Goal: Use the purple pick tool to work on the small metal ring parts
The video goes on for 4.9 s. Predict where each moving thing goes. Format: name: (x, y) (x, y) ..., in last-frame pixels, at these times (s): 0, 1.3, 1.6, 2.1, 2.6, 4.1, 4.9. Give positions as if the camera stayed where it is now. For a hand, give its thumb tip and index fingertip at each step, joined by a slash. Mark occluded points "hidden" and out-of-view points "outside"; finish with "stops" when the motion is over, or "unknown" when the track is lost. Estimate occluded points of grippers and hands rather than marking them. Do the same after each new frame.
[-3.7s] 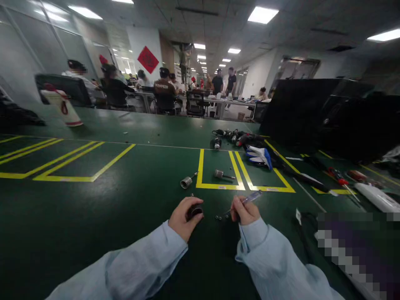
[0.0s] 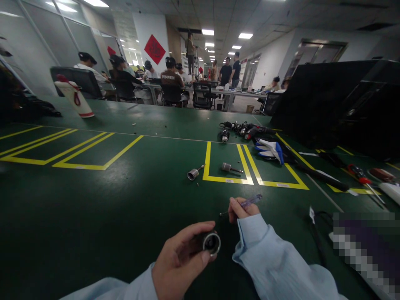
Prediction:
purple-handled pick tool: (245, 204) (237, 214) (243, 231) (235, 269) (264, 239) (236, 242) (232, 277)
metal cylinder part with stem: (211, 243) (197, 222) (198, 226) (195, 234) (192, 233) (200, 225) (197, 233)
left hand: (211, 256)/(213, 228) (198, 229)/(198, 210) (199, 232)/(200, 213) (196, 233)/(201, 223) (194, 228)/(199, 223) (200, 231)/(202, 213) (194, 231)/(204, 220)
right hand: (229, 197)/(231, 213) (223, 207)/(221, 224) (224, 224)/(215, 237) (211, 256)/(201, 260) (237, 224)/(234, 245) (213, 232)/(204, 242) (209, 257)/(201, 264)

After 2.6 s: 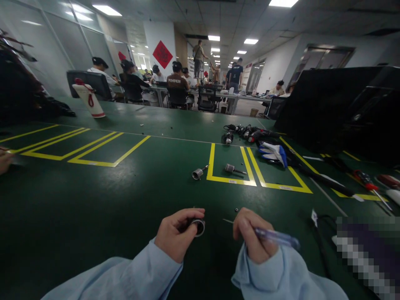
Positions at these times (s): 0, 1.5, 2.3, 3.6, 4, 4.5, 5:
purple-handled pick tool: (266, 233) (239, 235) (234, 267) (241, 235) (240, 196) (231, 191) (222, 208)
metal cylinder part with stem: (197, 227) (205, 220) (202, 227) (196, 205) (197, 184) (192, 182) (199, 192)
left hand: (199, 222)/(204, 218) (205, 224)/(206, 209) (199, 224)/(209, 215) (200, 216)/(199, 195) (203, 187)/(200, 178) (205, 185)/(199, 183) (205, 192)/(202, 194)
right hand: (240, 219)/(236, 238) (217, 225)/(209, 234) (213, 249)/(206, 254) (222, 223)/(214, 226) (227, 186)/(222, 189) (223, 187)/(224, 188) (211, 200)/(206, 202)

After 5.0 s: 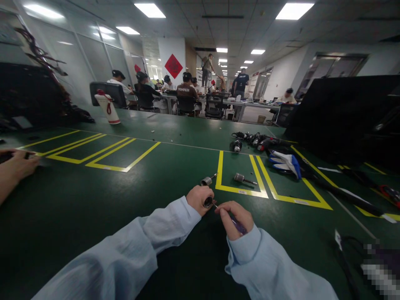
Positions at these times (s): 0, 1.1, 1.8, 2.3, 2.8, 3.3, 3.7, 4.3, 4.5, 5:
purple-handled pick tool: (234, 221) (234, 213) (234, 213) (233, 211) (231, 208) (232, 212) (233, 214) (233, 210) stops
right hand: (223, 212)/(217, 213) (225, 205)/(220, 209) (225, 204)/(220, 208) (226, 204)/(221, 207) (226, 204)/(221, 205) (224, 204)/(220, 208) (225, 204)/(220, 210) (227, 203)/(223, 207) stops

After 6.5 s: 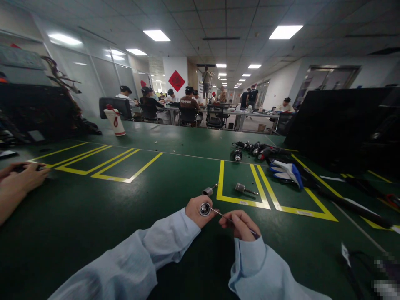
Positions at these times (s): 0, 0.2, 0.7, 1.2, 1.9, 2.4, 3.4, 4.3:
purple-handled pick tool: (236, 223) (236, 222) (235, 221) (236, 207) (236, 208) (242, 225) (233, 234) (224, 228)
metal cylinder part with stem: (205, 209) (205, 210) (226, 219) (231, 200) (231, 200) (233, 203) stops
metal cylinder part with stem: (208, 192) (208, 192) (208, 192) (212, 192) (211, 242) (184, 212) (191, 228) (188, 219)
left hand: (217, 211)/(209, 211) (217, 212)/(210, 213) (216, 224)/(224, 205) (216, 197)/(216, 190) (215, 260)/(220, 256) (194, 214)/(188, 207) (193, 227)/(204, 216) (195, 224)/(196, 211)
right hand: (232, 215)/(225, 219) (228, 218)/(224, 218) (229, 224)/(228, 218) (234, 209)/(232, 203) (232, 207)/(232, 202) (233, 211)/(231, 228) (224, 217)/(232, 242) (220, 229)/(219, 235)

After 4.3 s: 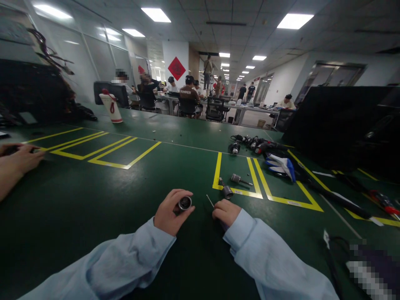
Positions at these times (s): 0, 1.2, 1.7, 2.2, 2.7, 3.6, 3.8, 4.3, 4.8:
purple-handled pick tool: (217, 213) (215, 225) (215, 225) (240, 213) (221, 222) (227, 226) (224, 240) (218, 263) (218, 260)
metal cylinder part with stem: (184, 203) (200, 218) (199, 219) (196, 211) (192, 206) (195, 212) (195, 213) (193, 220) (194, 221)
left hand: (191, 208)/(192, 196) (197, 220)/(209, 211) (196, 226)/(207, 210) (193, 219)/(201, 206) (190, 203)/(190, 195) (195, 217)/(197, 201) (197, 220)/(198, 204) (193, 222)/(195, 214) (194, 222)/(196, 215)
right hand: (214, 214)/(213, 219) (214, 229)/(206, 225) (213, 226)/(205, 222) (230, 202)/(228, 220) (212, 215)/(212, 231) (218, 220)/(212, 231) (209, 235)/(204, 241) (202, 254)/(198, 258) (204, 247)/(199, 253)

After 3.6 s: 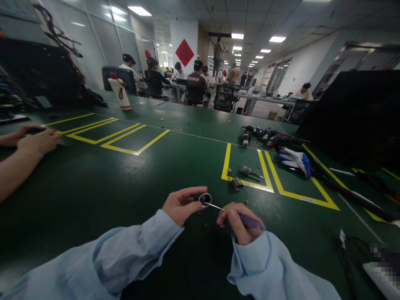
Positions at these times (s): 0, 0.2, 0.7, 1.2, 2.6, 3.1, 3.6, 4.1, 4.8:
purple-handled pick tool: (239, 217) (236, 230) (229, 251) (230, 249) (238, 223) (232, 242) (229, 252) stops
metal cylinder part with stem: (205, 200) (205, 201) (203, 208) (204, 209) (206, 210) (204, 209) stops
left hand: (205, 205)/(207, 190) (207, 208)/(208, 192) (203, 210)/(204, 202) (204, 209)/(206, 203) (204, 216)/(208, 207) (205, 213)/(206, 203) (204, 212)/(205, 204) stops
right hand: (230, 210)/(223, 221) (221, 224)/(215, 229) (213, 242)/(208, 245) (215, 235)/(210, 240) (221, 215)/(218, 228) (218, 231)/(214, 238) (214, 239)/(209, 246) stops

